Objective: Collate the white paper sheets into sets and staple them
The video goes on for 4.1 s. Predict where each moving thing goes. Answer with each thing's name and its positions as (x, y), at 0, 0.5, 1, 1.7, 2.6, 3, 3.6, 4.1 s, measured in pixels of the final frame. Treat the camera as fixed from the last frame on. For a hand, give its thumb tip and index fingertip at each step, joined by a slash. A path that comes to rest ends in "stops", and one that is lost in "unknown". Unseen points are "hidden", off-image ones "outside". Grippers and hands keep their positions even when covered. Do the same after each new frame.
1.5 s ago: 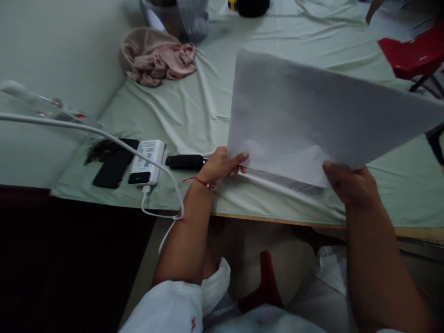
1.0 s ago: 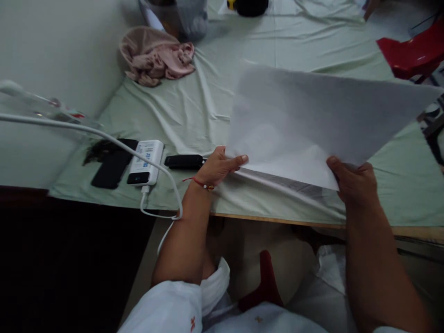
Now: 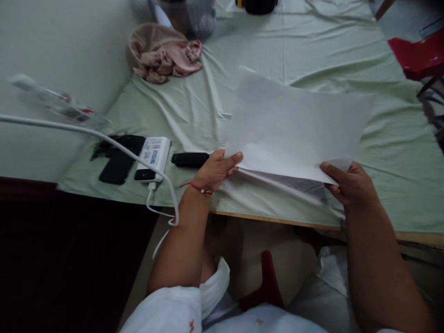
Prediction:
stack of white paper sheets: (295, 130) (291, 126) (278, 138) (269, 140) (267, 145) (302, 136) (316, 152) (338, 137)
left hand: (259, 152)/(238, 159) (243, 147)/(226, 162) (185, 146)/(189, 149) (198, 155)/(204, 149) (206, 159)/(212, 154) (212, 147)/(218, 146) (274, 153)/(260, 163) (281, 144)/(262, 153)
right hand: (312, 166)/(330, 173) (302, 165)/(318, 170) (291, 167)/(307, 172) (281, 167)/(300, 172) (287, 163)/(295, 169) (321, 166)/(337, 167) (344, 171)/(351, 173) (372, 158)/(382, 165)

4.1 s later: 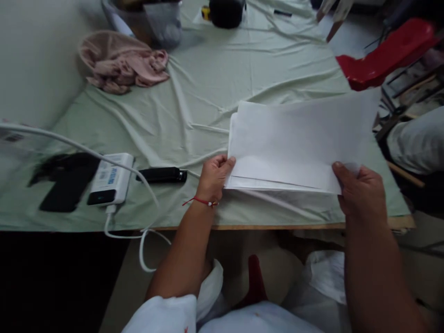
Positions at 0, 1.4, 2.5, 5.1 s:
stack of white paper sheets: (297, 145) (291, 135) (275, 141) (291, 130)
left hand: (248, 153)/(234, 162) (242, 155)/(229, 158) (212, 135)/(218, 151) (224, 139)/(225, 159)
right hand: (326, 162)/(336, 167) (316, 156)/(325, 158) (301, 161)/(314, 163) (313, 155)/(327, 161)

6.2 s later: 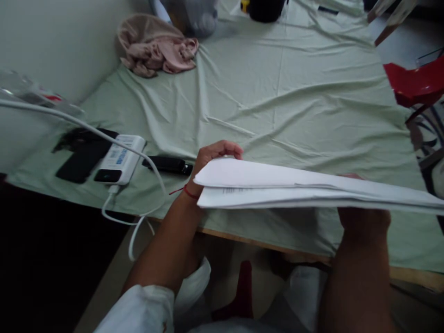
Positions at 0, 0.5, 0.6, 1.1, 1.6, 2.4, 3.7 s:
stack of white paper sheets: (302, 188) (305, 145) (305, 148) (304, 149) (299, 181) (300, 177) (300, 153)
left hand: (241, 158)/(239, 151) (243, 149)/(239, 147) (245, 149)/(241, 154) (244, 167)/(240, 145) (239, 162)/(238, 158) (246, 178)/(237, 171) (244, 161)/(237, 163)
right hand: (332, 182)/(338, 179) (338, 177)/(354, 174) (341, 177)/(360, 175) (327, 181)/(349, 177) (331, 185)/(344, 183) (316, 191)/(337, 189) (310, 179)/(318, 183)

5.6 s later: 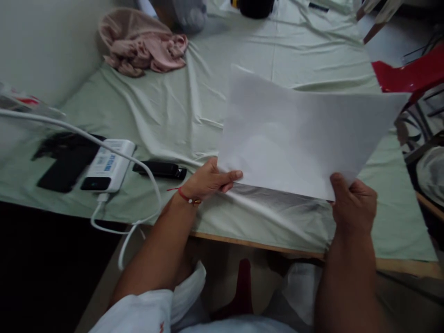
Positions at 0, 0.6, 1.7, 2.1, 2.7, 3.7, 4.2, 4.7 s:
stack of white paper sheets: (298, 139) (304, 130) (288, 140) (277, 141) (246, 149) (268, 153) (281, 156) (279, 163)
left hand: (254, 176)/(224, 182) (252, 167)/(234, 175) (228, 162)/(211, 170) (166, 147)/(166, 153) (171, 161)/(178, 152) (173, 159)/(177, 149) (213, 155)/(219, 163) (242, 166)/(232, 168)
right hand: (323, 172)/(328, 186) (325, 181)/(339, 191) (305, 180)/(323, 185) (288, 178)/(309, 184) (259, 180)/(278, 185) unknown

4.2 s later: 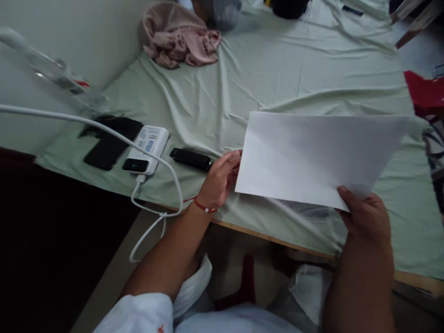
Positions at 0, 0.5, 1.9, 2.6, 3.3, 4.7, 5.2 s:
stack of white paper sheets: (311, 158) (305, 165) (316, 154) (322, 156) (322, 154) (316, 177) (311, 169)
left hand: (250, 150)/(248, 159) (270, 164)/(257, 165) (270, 149)/(255, 164) (270, 135)/(256, 158) (270, 147)/(255, 158) (261, 157)/(258, 152) (255, 167)/(248, 163)
right hand: (332, 185)/(344, 188) (338, 185)/(343, 186) (354, 182)/(361, 188) (352, 179)/(364, 191) (356, 182)/(364, 190) (328, 193)/(347, 187) (325, 193)/(347, 189)

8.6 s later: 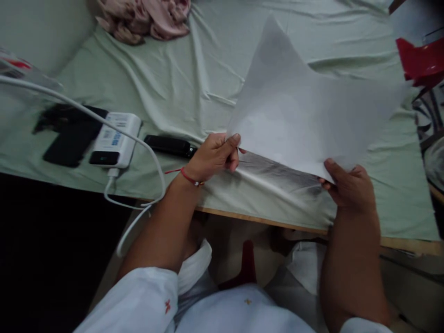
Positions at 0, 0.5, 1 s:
stack of white paper sheets: (305, 117) (304, 108) (264, 134)
left hand: (262, 125)/(234, 159) (221, 107)/(213, 136) (153, 98)/(161, 124)
right hand: (317, 159)/(332, 167) (316, 155)/(331, 167) (284, 163)/(301, 170)

